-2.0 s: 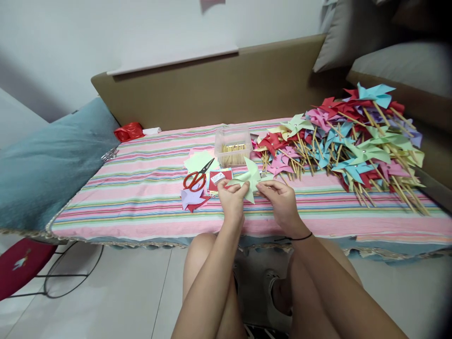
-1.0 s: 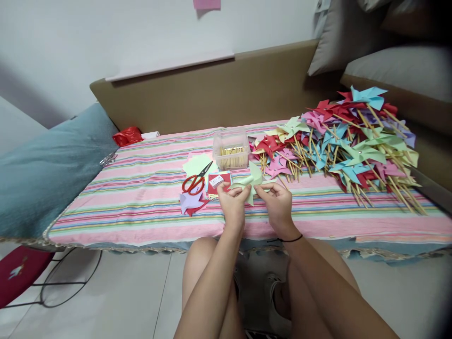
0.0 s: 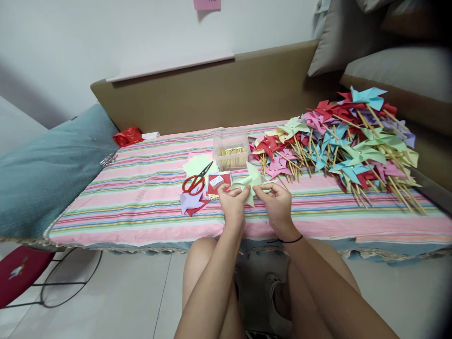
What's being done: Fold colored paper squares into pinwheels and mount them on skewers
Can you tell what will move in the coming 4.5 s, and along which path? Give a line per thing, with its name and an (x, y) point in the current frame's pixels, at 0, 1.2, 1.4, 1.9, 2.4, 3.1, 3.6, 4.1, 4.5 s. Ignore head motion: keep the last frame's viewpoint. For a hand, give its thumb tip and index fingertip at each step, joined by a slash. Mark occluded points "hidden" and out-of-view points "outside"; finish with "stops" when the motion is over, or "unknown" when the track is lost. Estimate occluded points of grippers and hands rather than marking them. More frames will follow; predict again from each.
light green paper pinwheel: (251, 181) (254, 194) (252, 196) (243, 192) (226, 179) (228, 182) (229, 179) (234, 181) (243, 182)
left hand: (250, 184)/(229, 184) (257, 198)/(238, 184) (254, 199)/(236, 185) (241, 192)/(223, 182) (222, 180)/(205, 179) (225, 182)/(207, 180) (226, 179)/(208, 177) (231, 181)/(213, 179) (241, 183)/(222, 178)
right hand: (254, 187)/(258, 189) (254, 194)/(267, 177) (252, 198)/(262, 179) (259, 182)/(266, 172) (260, 183)/(258, 185) (259, 179)/(258, 183) (266, 199)/(266, 204) (269, 203)/(267, 206) (254, 186)/(254, 187)

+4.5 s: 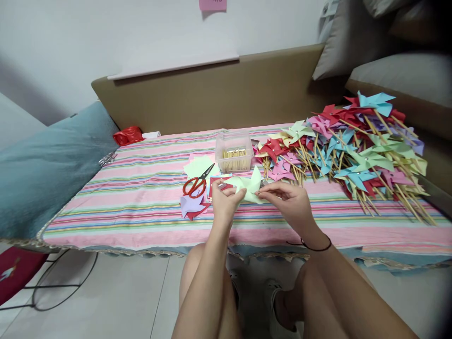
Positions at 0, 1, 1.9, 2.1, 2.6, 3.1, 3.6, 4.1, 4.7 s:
right hand: (260, 192)/(260, 192) (257, 190)/(256, 194) (257, 190)/(255, 193) (257, 191)/(256, 193) (257, 191)/(256, 194) (257, 190)/(257, 193) (258, 190)/(258, 189) (256, 191)/(276, 172) (256, 192)/(276, 170)

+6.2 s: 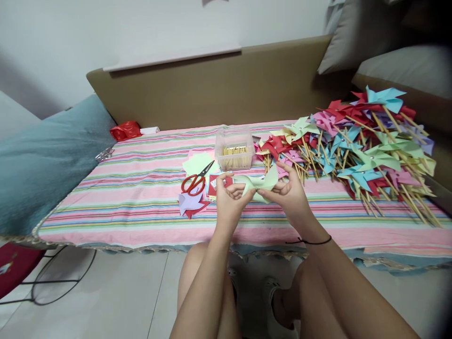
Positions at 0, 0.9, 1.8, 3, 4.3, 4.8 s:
light green paper pinwheel: (257, 185) (257, 191) (207, 180) (219, 176) (247, 184) (242, 188)
wooden skewer: hidden hidden hidden (225, 123) (266, 178) (252, 184)
left hand: (256, 189)/(233, 178) (257, 194)/(236, 183) (201, 178)/(199, 175) (210, 174)/(203, 176) (242, 181)/(228, 172) (243, 184)/(226, 167)
right hand: (260, 190)/(276, 163) (259, 192)/(267, 169) (230, 146)/(232, 147) (225, 128)/(225, 132) (268, 182)/(264, 182) (259, 189)/(255, 188)

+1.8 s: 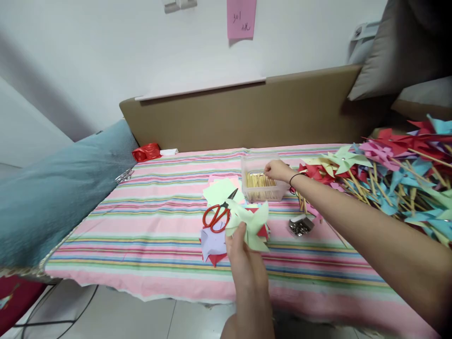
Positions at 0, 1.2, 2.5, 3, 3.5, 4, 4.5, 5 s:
light green paper pinwheel: (248, 222) (264, 218) (310, 238) (313, 249) (314, 251) (309, 250) (314, 259) (318, 264)
wooden skewer: hidden (259, 150) (338, 231) (324, 242) (325, 246) (325, 245) (337, 253) (337, 257)
left hand: (242, 221)/(237, 214) (255, 217)/(240, 214) (308, 235)/(277, 216) (323, 250)/(279, 211) (321, 249)/(279, 212) (316, 246)/(274, 211) (327, 254)/(279, 210) (335, 257)/(282, 215)
right hand: (260, 173)/(262, 174) (259, 155)/(258, 159) (347, 240)/(334, 236) (341, 255)/(329, 249) (342, 257)/(328, 250) (342, 258)/(328, 247) (355, 264)/(344, 255) (358, 267)/(351, 263)

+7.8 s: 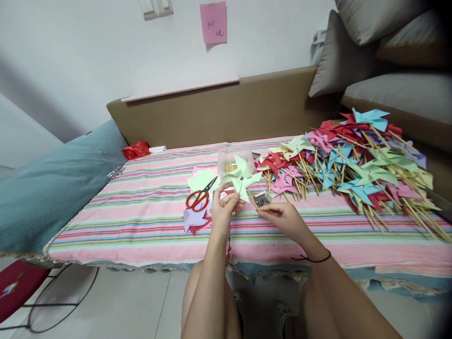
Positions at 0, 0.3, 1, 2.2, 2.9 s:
light green paper pinwheel: (242, 178) (236, 182) (241, 177) (241, 169) (368, 158)
wooden skewer: (251, 198) (249, 203) (250, 196) (251, 189) (375, 190)
small metal thumbtack: (242, 177) (237, 182) (241, 177) (241, 169) (368, 158)
left hand: (241, 193)/(230, 187) (248, 195)/(241, 192) (244, 195)/(244, 200) (261, 200)/(261, 199) (266, 195)/(263, 196)
right hand: (258, 213)/(255, 213) (254, 218)/(251, 219) (255, 213)/(254, 213) (259, 207)/(258, 211) (377, 204)/(368, 208)

